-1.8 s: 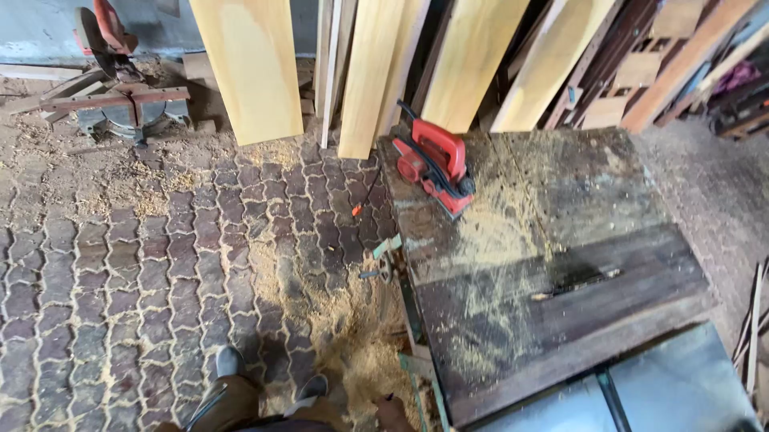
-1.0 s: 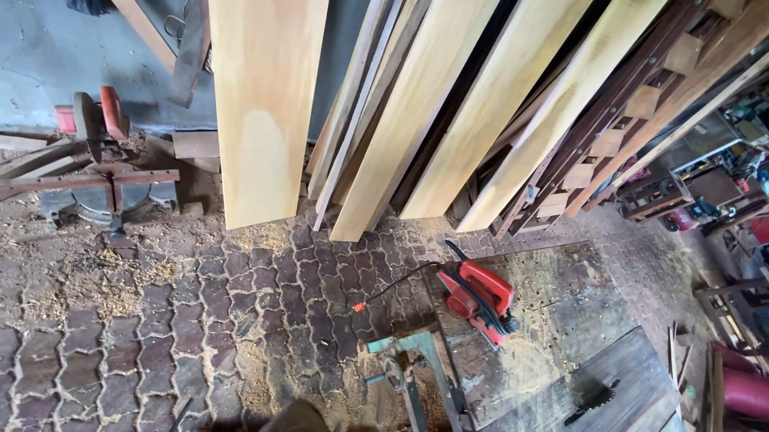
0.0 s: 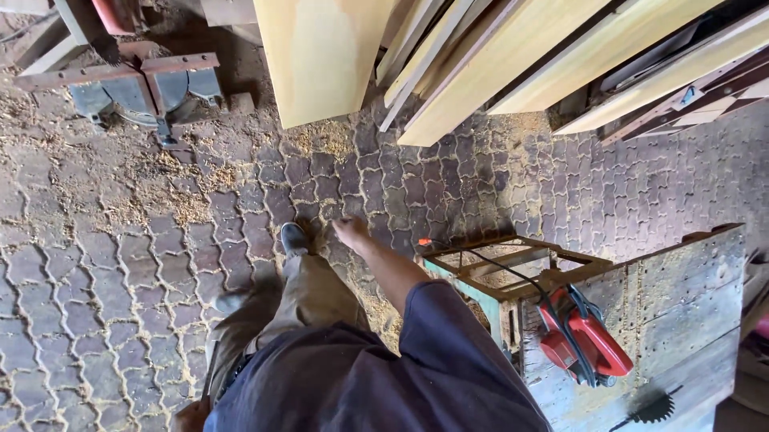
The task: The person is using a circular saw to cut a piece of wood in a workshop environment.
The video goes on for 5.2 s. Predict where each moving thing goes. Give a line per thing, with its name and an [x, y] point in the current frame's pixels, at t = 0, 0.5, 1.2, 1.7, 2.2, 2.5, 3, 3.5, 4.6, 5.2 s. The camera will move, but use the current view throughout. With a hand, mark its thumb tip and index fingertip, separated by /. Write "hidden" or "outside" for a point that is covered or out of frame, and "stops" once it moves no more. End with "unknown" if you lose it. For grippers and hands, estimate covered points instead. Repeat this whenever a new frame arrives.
red tape measure: hidden [117, 407] outside outside outside outside outside outside outside outside
right hand: [334, 226]/[337, 230] [286, 265]/[297, 263] [111, 234]/[122, 229] outside outside outside outside outside outside outside

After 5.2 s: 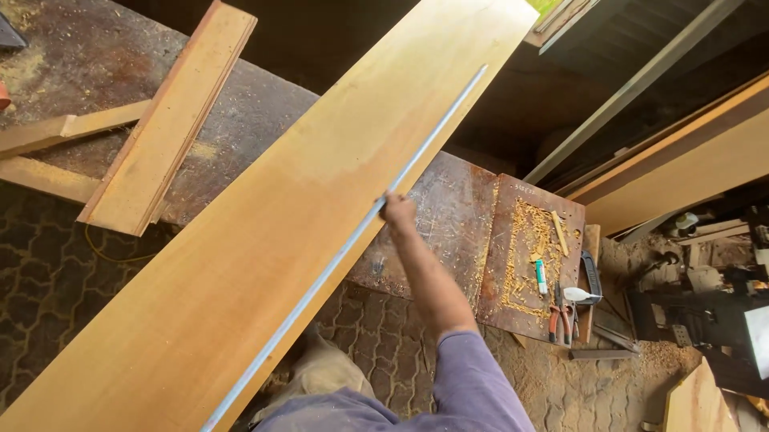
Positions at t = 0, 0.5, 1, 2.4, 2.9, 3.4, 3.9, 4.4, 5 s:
red tape measure: [210, 425] [249, 382] [267, 341] outside outside outside outside outside outside
dark pencil: hidden [324, 281] hidden [292, 282] [256, 296] outside outside outside outside
right hand: [381, 193]/[375, 202] [317, 270]/[330, 244] [294, 299]/[292, 262] [273, 287]/[288, 254] [233, 304]/[245, 273] outside outside outside outside

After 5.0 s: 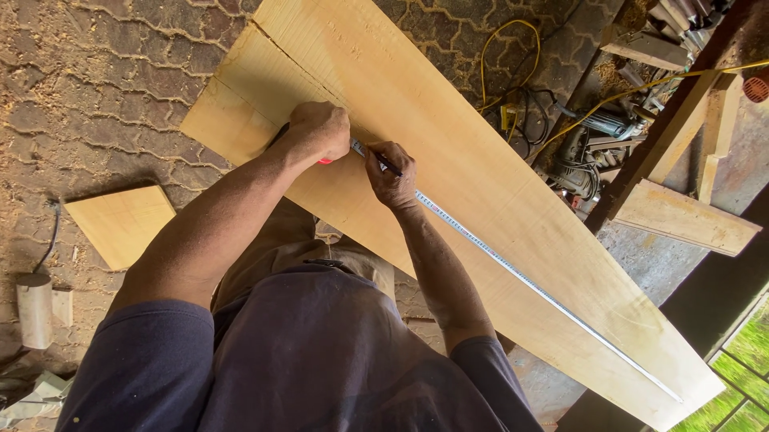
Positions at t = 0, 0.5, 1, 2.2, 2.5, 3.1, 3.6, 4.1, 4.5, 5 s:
red tape measure: [326, 158] [323, 160] [350, 269] [500, 402] [507, 401] [511, 410] [511, 410] [511, 408] [544, 381] [555, 362]
dark pencil: [387, 163] [405, 166] [484, 316] [490, 397] [503, 403] [514, 415] [484, 406] [504, 409] [535, 378] [569, 320]
left hand: [320, 148]/[320, 149] [324, 147]/[326, 144] [371, 264]/[364, 261] [500, 386]/[482, 375] [436, 336]/[421, 322] [379, 320]/[364, 317] [302, 277]/[288, 253] [265, 260]/[237, 251] [321, 277]/[297, 258] [293, 302]/[275, 294]
right hand: [371, 150]/[374, 146] [382, 160]/[386, 157] [488, 312]/[489, 307] [497, 400]/[500, 390] [508, 398]/[512, 398] [525, 423]/[531, 424] [487, 405]/[481, 403] [510, 405]/[519, 416] [544, 378]/[557, 385] [555, 334]/[571, 319]

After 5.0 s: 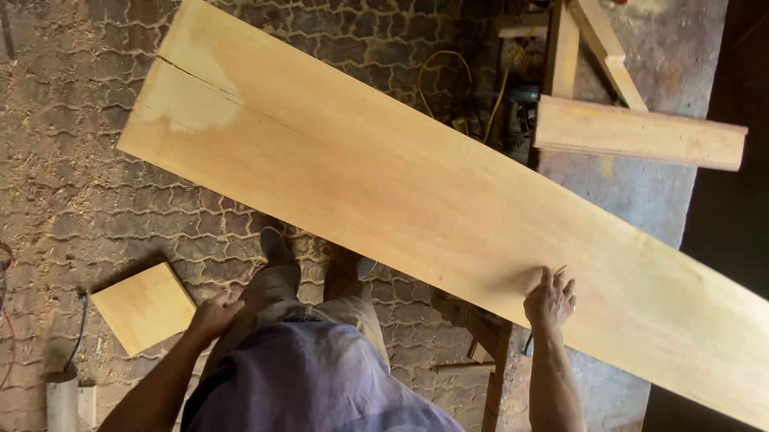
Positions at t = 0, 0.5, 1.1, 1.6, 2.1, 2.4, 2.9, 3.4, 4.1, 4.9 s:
red tape measure: [566, 332] [568, 304] stops
dark pencil: [558, 274] [555, 290] stops
wooden saw guide with diagonal brace: [631, 126] [631, 126] [631, 126] [631, 126] [631, 126] [631, 126] [631, 126] [631, 126] [597, 99] [350, 108]
left hand: [241, 301]/[229, 301] [175, 276]/[171, 280] [78, 226]/[89, 233] unknown
right hand: [539, 287]/[550, 265] [399, 226]/[424, 208] [309, 125]/[348, 135] [289, 58]/[320, 67] outside outside/[210, 5] outside [293, 20]/[286, 25] outside [301, 7]/[301, 11]

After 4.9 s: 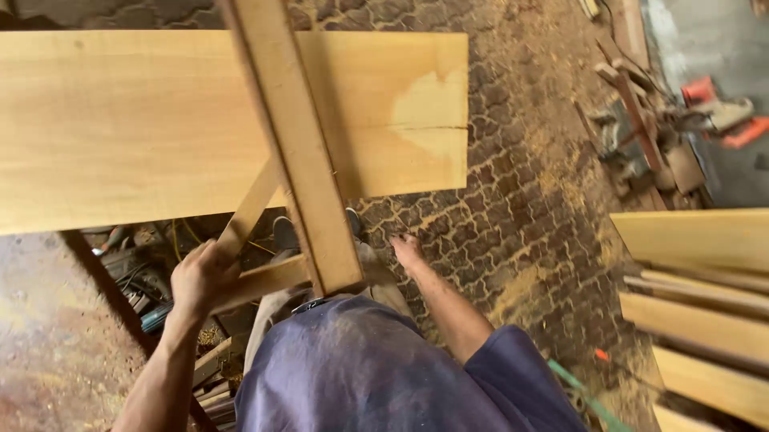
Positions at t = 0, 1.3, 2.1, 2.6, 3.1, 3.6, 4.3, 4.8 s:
wooden saw guide with diagonal brace: [286, 162] [324, 135] [330, 103] [320, 95] [327, 109] stops
left hand: [228, 259]/[219, 258] [266, 190]/[256, 189] [271, 237]/[251, 239] [262, 242]/[256, 247] [270, 376]/[260, 378] [244, 425]/[246, 420] outside outside
right hand: [391, 242]/[391, 241] [363, 194]/[378, 207] [352, 207]/[344, 211] [355, 211]/[348, 209] [416, 244]/[416, 247] [233, 414]/[219, 398] outside outside

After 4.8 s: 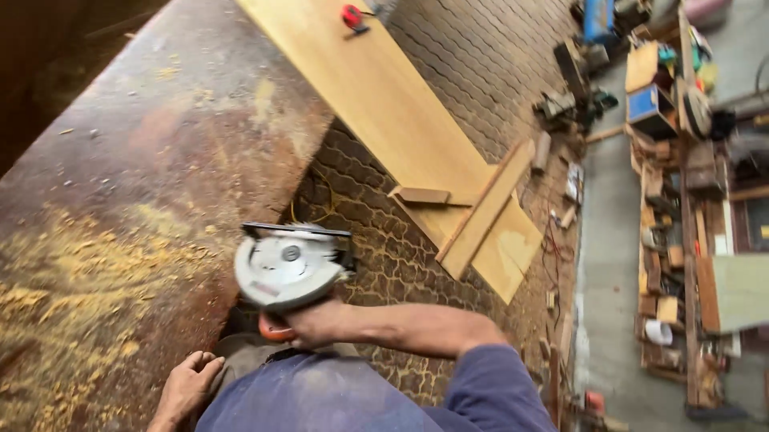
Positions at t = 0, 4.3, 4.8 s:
orange circular saw: [292, 274] [475, 247] [486, 231]
right hand: [286, 328]/[267, 300] [479, 243]/[480, 250] [491, 228]/[493, 235]

